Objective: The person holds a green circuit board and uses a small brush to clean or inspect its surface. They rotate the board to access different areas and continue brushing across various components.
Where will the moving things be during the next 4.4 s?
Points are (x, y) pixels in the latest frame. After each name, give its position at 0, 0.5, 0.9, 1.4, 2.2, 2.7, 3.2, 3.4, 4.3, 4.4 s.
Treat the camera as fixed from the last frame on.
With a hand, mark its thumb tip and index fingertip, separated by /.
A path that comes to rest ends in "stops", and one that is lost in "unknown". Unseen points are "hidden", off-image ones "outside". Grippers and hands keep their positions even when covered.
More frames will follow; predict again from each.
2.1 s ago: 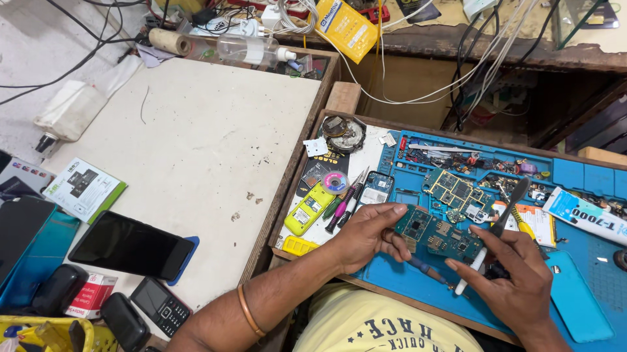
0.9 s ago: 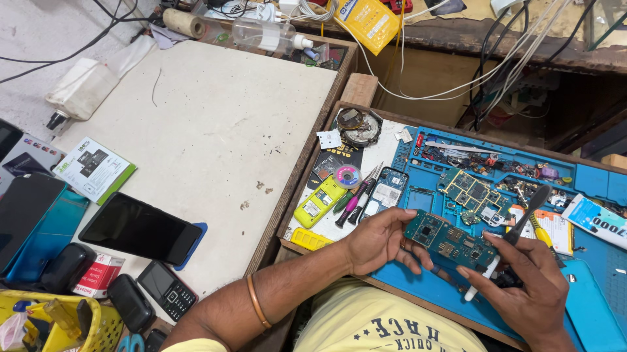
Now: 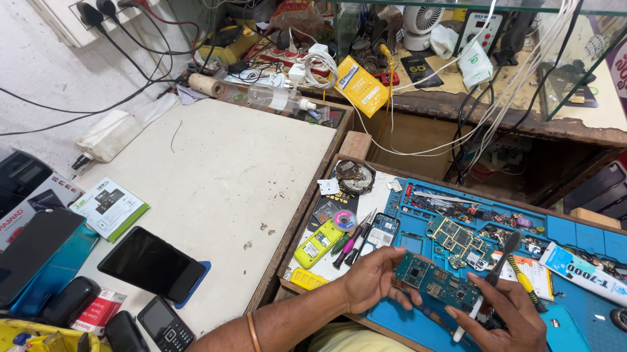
left hand: (399, 247)/(428, 267) (404, 247)/(427, 267) (404, 247)/(429, 266) (404, 247)/(425, 267) (403, 246)/(426, 268) (404, 245)/(428, 266) (303, 183)/(338, 125) (180, 174)/(234, 57) (322, 68)/(312, 48) (325, 84)/(316, 65)

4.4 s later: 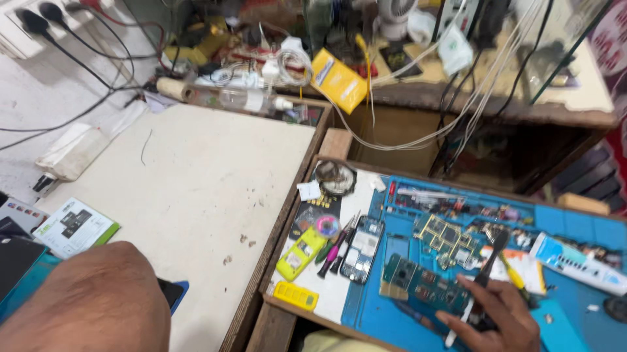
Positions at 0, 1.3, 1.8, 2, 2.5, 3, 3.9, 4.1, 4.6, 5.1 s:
green circuit board: (426, 285) (420, 291) (416, 295) (420, 289) (418, 291) (416, 290) (418, 294) stops
black and white toothbrush: (477, 286) (464, 287) (462, 293) (469, 288) (467, 289) (465, 287) (465, 291) stops
left hand: (287, 90)/(277, 70) (401, 312)/(406, 259) (398, 319)/(405, 273) (392, 282)/(400, 264) (393, 278)/(404, 273) (394, 275)/(406, 273) (395, 278)/(405, 273) (397, 279)/(406, 275) (395, 279)/(406, 266) (395, 281)/(405, 268)
right hand: (439, 316)/(457, 278) (440, 321)/(452, 278) (438, 324)/(450, 281) (437, 320)/(453, 281) (434, 319)/(449, 281) (431, 324)/(448, 280) (430, 327)/(447, 289) (430, 328)/(447, 291) (432, 320)/(449, 285) (429, 320)/(442, 285)

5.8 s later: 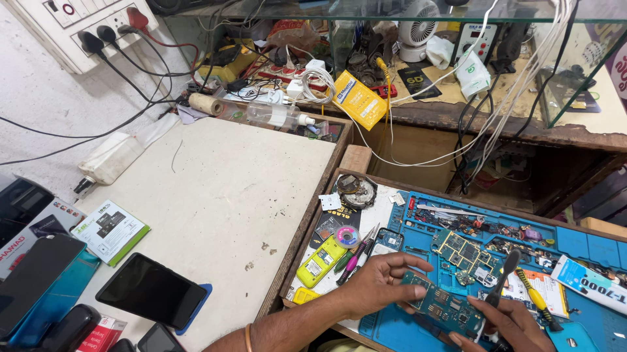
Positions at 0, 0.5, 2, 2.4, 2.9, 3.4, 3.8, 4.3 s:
left hand: (421, 292)/(430, 270) (421, 316)/(433, 278) (418, 321)/(430, 285) (420, 320)/(430, 285) (420, 315)/(432, 281) (419, 316)/(432, 273) stops

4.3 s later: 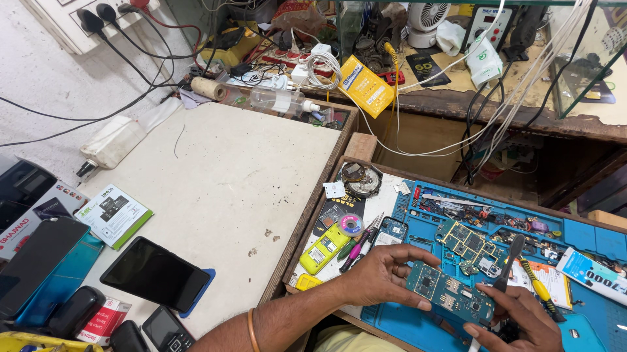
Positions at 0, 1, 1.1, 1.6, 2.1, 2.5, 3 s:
left hand: (421, 304)/(435, 264) (421, 309)/(432, 274) (422, 309)/(432, 274) (423, 309)/(431, 277) (421, 305)/(435, 269) stops

